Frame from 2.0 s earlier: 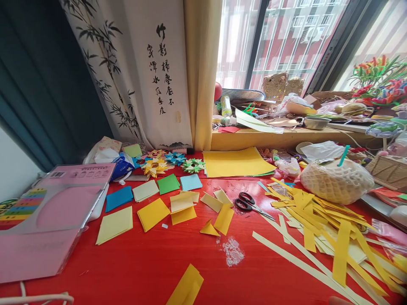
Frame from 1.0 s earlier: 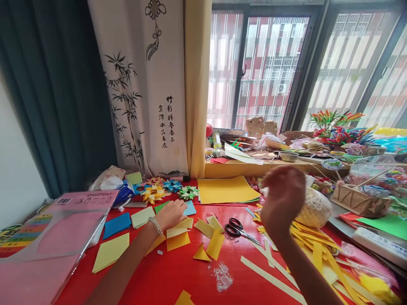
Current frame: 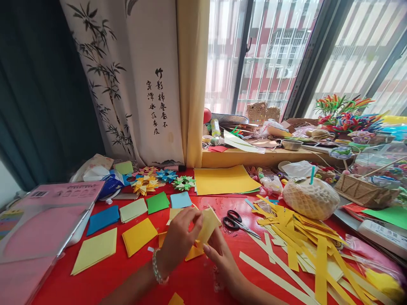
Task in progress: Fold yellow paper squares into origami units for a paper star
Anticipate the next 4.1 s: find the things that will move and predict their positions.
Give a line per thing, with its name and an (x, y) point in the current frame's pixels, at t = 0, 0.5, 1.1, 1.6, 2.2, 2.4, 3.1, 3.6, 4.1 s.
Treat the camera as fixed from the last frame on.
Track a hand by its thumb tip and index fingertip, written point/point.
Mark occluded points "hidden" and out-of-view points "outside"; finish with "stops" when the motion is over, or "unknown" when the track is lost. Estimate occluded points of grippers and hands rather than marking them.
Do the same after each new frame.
pale yellow paper square: (207, 225) (202, 242) (205, 247) (204, 246) (205, 246) (203, 247) (200, 252) (204, 246) (201, 249)
left hand: (199, 215)/(200, 220) (190, 229)/(192, 225) (193, 243)/(201, 238) (195, 243)/(201, 240) (195, 242)/(200, 242) (194, 232)/(196, 234) (196, 228)/(195, 236) stops
right hand: (204, 242)/(205, 216) (205, 229)/(199, 235) (205, 229)/(199, 235) (205, 229)/(202, 238) (201, 236)/(197, 235) (200, 236)/(197, 237) (195, 242)/(194, 247) (199, 236)/(197, 239) (198, 237)/(195, 238)

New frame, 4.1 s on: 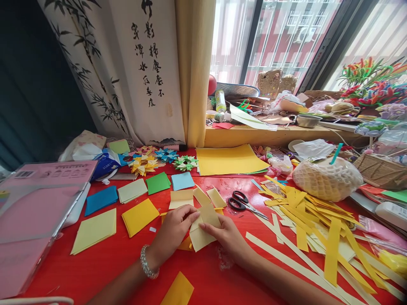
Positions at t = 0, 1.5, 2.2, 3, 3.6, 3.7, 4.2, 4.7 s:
pale yellow paper square: (204, 228) (200, 235) (201, 236) (199, 218) (207, 222) (208, 222) (204, 225) (203, 227)
left hand: (200, 212)/(200, 221) (197, 210)/(197, 221) (197, 217)/(200, 222) (192, 202)/(192, 206) (201, 215)/(198, 224) (201, 215)/(198, 225) (200, 213)/(200, 221) (200, 212)/(201, 220)
right hand: (203, 221)/(199, 220) (204, 219)/(198, 216) (203, 220)/(198, 226) (206, 215)/(204, 211) (203, 220)/(202, 225) (203, 219)/(202, 225) (208, 215)/(203, 210) (210, 218)/(199, 211)

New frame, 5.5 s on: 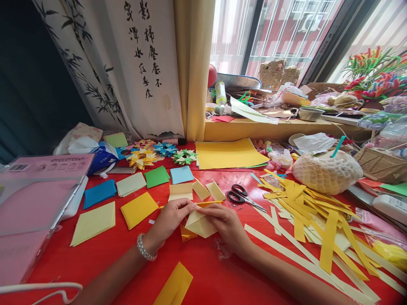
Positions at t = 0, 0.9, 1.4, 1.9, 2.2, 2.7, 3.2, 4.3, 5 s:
pale yellow paper square: (201, 222) (206, 215) (205, 205) (204, 208) (203, 209) (202, 212) (204, 213) (199, 219) (202, 207)
left hand: (197, 203)/(198, 213) (198, 204)/(195, 211) (201, 211)/(196, 215) (202, 209)/(193, 214) (200, 206)/(195, 210) (199, 204)/(197, 201) (197, 203)/(202, 201) (199, 207)/(199, 206) (197, 201)/(196, 200)
right hand: (207, 213)/(195, 210) (213, 198)/(208, 198) (205, 209)/(203, 208) (203, 210)/(203, 214) (204, 209)/(203, 215) (208, 204)/(204, 203) (210, 203)/(203, 198) (205, 207)/(202, 213) (207, 204)/(203, 210)

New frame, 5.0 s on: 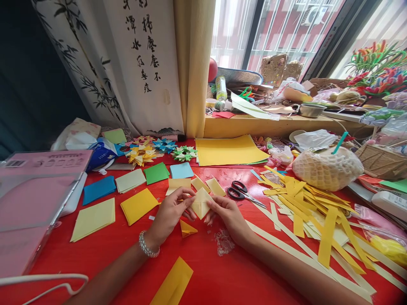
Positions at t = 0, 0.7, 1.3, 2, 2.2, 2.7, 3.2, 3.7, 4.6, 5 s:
pale yellow paper square: (202, 203) (202, 205) (196, 203) (201, 210) (198, 211) (197, 209) (202, 203) stops
left hand: (197, 197)/(196, 196) (198, 201)/(198, 197) (191, 195)/(197, 191) (201, 206)/(202, 198) (198, 204)/(201, 207) (200, 204)/(195, 211) (201, 206)/(198, 210) (197, 202)/(200, 196) (197, 204)/(201, 203) (198, 200)/(201, 202)
right hand: (207, 200)/(203, 206) (209, 201)/(201, 198) (204, 210)/(196, 207) (209, 200)/(208, 206) (203, 207)/(204, 214) (205, 204)/(201, 212) (209, 199)/(204, 207) (209, 200)/(206, 198) (209, 201)/(206, 200) (209, 201)/(206, 202)

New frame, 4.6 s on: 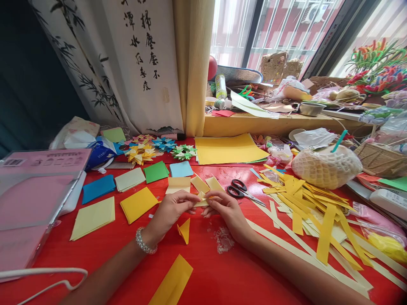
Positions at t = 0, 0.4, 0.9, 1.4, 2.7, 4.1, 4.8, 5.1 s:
left hand: (197, 202)/(201, 202) (198, 199)/(201, 200) (201, 202)/(196, 204) (201, 203)/(198, 201) (202, 202)/(197, 212) (199, 198)/(197, 198) (195, 195)/(198, 203) (193, 193)/(196, 190)
right hand: (209, 200)/(206, 198) (209, 199)/(205, 200) (208, 201)/(205, 203) (205, 201)/(204, 209) (200, 213)/(198, 228) (201, 207)/(200, 206) (202, 208)/(203, 222) (207, 201)/(205, 214)

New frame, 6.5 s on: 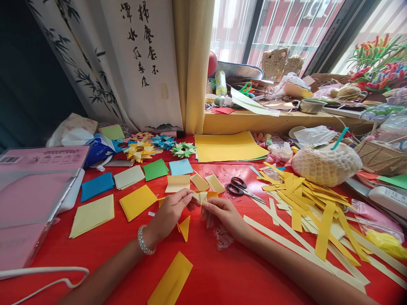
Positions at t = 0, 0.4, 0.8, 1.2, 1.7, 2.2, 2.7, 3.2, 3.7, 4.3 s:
left hand: (194, 193)/(200, 203) (195, 194)/(197, 204) (195, 194)/(199, 201) (196, 196)/(199, 201) (196, 196)/(199, 200) (193, 197)/(200, 200) (196, 199)/(200, 202) (200, 200)/(203, 195) (199, 202)/(204, 197) (197, 197)/(201, 201)
right hand: (204, 202)/(204, 216) (205, 200)/(206, 213) (208, 195)/(204, 208) (207, 195)/(205, 207) (206, 197)/(204, 203) (207, 196)/(206, 205) (206, 197)/(204, 199) (207, 195)/(202, 201) (208, 195)/(204, 198) (206, 199)/(204, 202)

